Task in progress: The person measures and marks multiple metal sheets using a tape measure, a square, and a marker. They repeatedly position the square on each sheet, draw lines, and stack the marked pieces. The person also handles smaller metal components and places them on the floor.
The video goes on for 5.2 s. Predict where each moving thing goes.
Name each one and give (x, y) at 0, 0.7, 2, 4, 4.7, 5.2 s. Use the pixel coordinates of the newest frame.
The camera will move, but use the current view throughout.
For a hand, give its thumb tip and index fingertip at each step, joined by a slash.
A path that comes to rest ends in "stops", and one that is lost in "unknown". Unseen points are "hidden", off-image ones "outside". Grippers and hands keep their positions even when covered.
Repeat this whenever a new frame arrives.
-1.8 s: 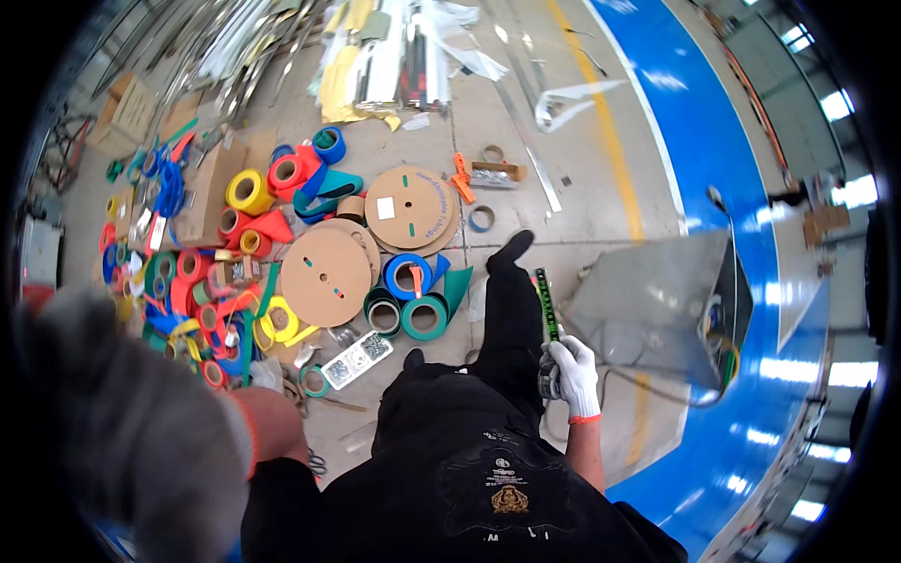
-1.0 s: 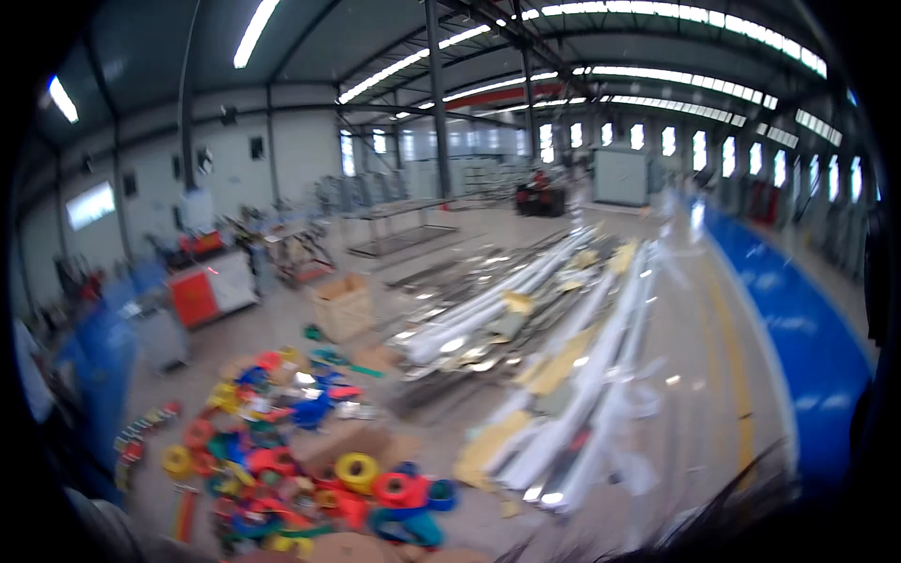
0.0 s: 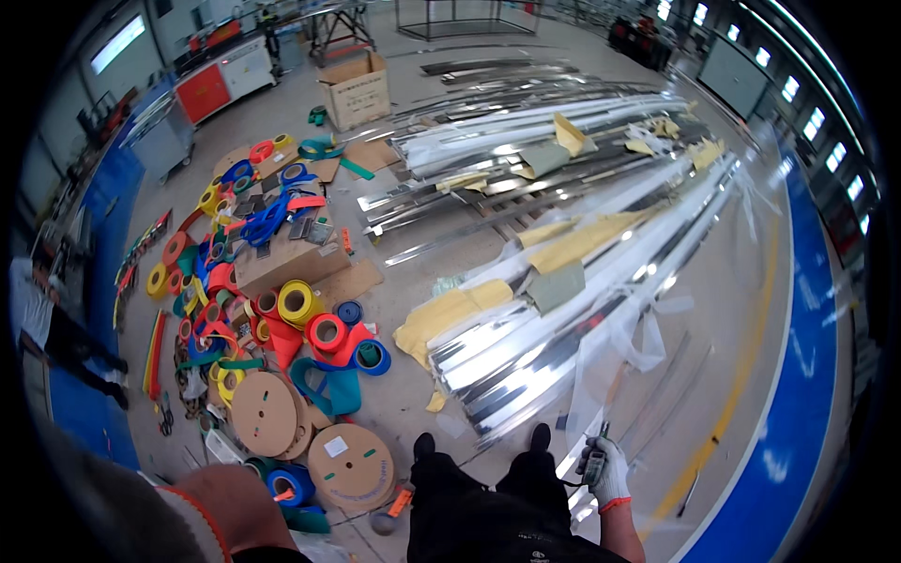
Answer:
tape measure with green-black blade: (593, 464) (482, 442) hidden hidden hidden hidden
small flat metal bar: hidden (493, 422) (463, 371) (457, 381) (444, 351) (467, 372)
slim marker pen: hidden hidden (462, 362) (450, 363) (435, 338) (430, 349)
left hand: (157, 529)/(77, 458) (476, 442)/(479, 435) (367, 403)/(357, 399) (363, 412)/(352, 405) (362, 409)/(352, 403) unknown
right hand: (600, 440)/(592, 441) (485, 433)/(483, 418) (459, 375)/(456, 364) (464, 384)/(446, 373) (442, 356)/(437, 344) (442, 362)/(435, 354)

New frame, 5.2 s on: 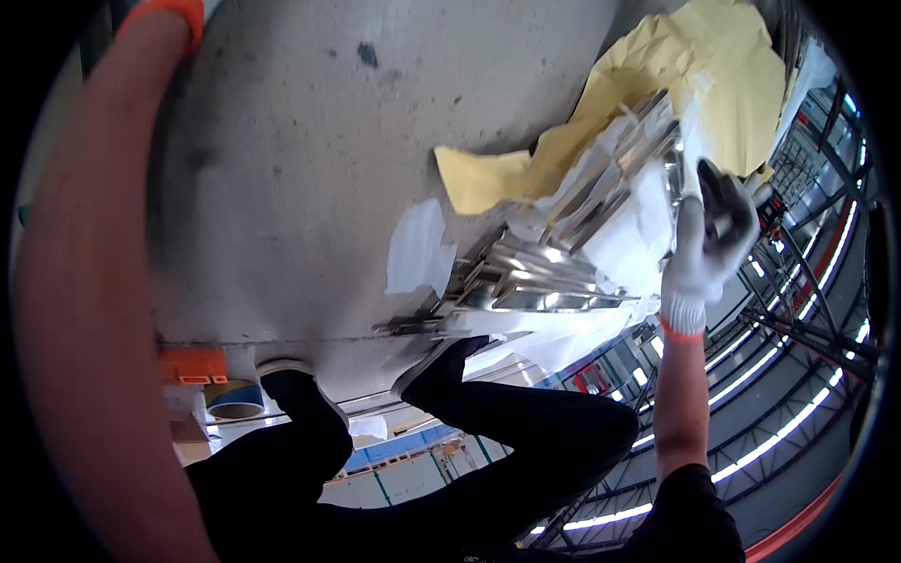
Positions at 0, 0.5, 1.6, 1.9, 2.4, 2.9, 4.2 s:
small flat metal bar: (645, 272) (593, 362) (576, 345) (560, 329) (603, 373) (554, 323) (578, 350)
slim marker pen: (752, 183) hidden hidden hidden (644, 345) (597, 310) (612, 323)
right hand: (688, 203)/(725, 184) (580, 353)/(592, 339) (567, 348)/(585, 323) (552, 341)/(571, 300) (596, 379)/(613, 354) (576, 342)/(579, 301) (565, 360)/(586, 336)

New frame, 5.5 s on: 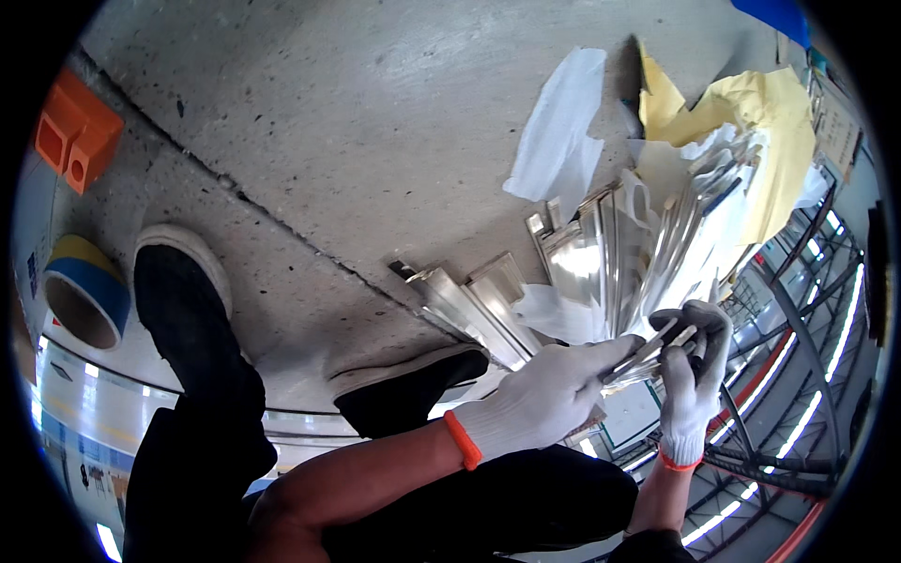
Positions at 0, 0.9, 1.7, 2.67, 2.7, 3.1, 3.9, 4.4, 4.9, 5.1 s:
small flat metal bar: (670, 343) (666, 355) (641, 311) (628, 282) (637, 278) (676, 291) (657, 315) (691, 343) (720, 358) (684, 296)
slim marker pen: (711, 298) (695, 355) (685, 288) hidden hidden hidden hidden hidden hidden hidden
left hand: (592, 378)/(636, 337) (563, 342)/(571, 339) (533, 353)/(531, 327) (516, 236)/(501, 205) (516, 230)/(499, 202) (514, 196)/(491, 175) (495, 174)/(497, 162) (498, 179)/(496, 169) (509, 128)/(487, 71) (387, 280)/(374, 225)
right hand: (672, 360)/(689, 309) (655, 364)/(682, 325) (620, 320)/(658, 284) (601, 304)/(636, 248) (605, 303)/(643, 242) (643, 318)/(687, 252) (607, 350)/(672, 276) (648, 387)/(714, 292) (688, 399)/(749, 309) (661, 322)/(697, 262)

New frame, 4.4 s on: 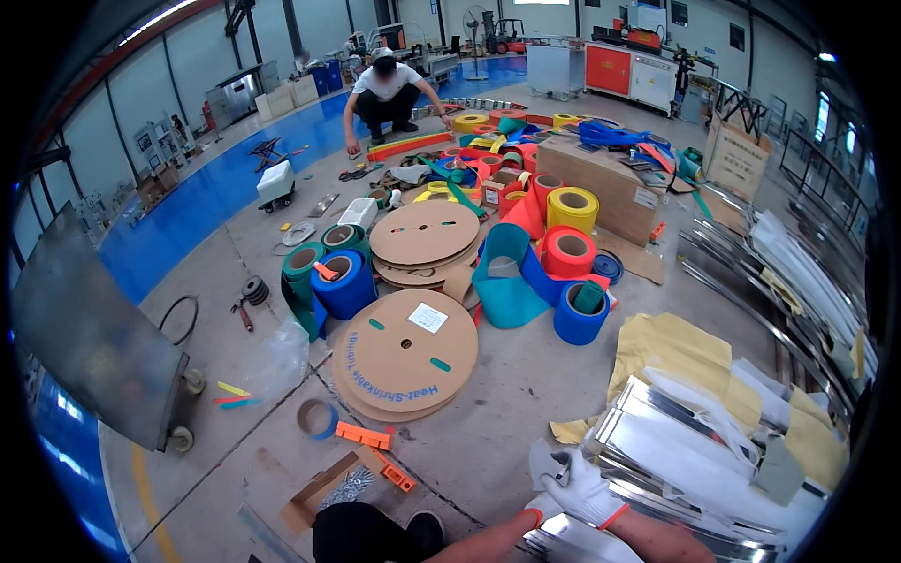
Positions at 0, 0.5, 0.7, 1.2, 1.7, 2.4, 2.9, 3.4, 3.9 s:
small flat metal bar: (562, 469) (563, 463) (576, 465) (564, 471) (560, 473) (649, 445) (618, 434) (635, 428) (625, 432)
slim marker pen: hidden hidden hidden hidden hidden (680, 425) (641, 403) (651, 388) (646, 400)
left hand: (572, 499)/(573, 497) (516, 465)/(509, 457) (505, 520)/(499, 509) (531, 507)/(520, 493) (526, 505)/(514, 492) (507, 435)/(509, 411) (525, 382)/(510, 364) (516, 386)/(506, 364) (518, 384)/(507, 362)
right hand: (543, 480)/(561, 456) (547, 473)/(561, 450) (563, 474)/(577, 455) (556, 483)/(568, 466) (557, 482)/(566, 468) (636, 458)/(656, 427) (608, 450)/(616, 408) (634, 443)/(630, 401) (629, 444)/(623, 403)

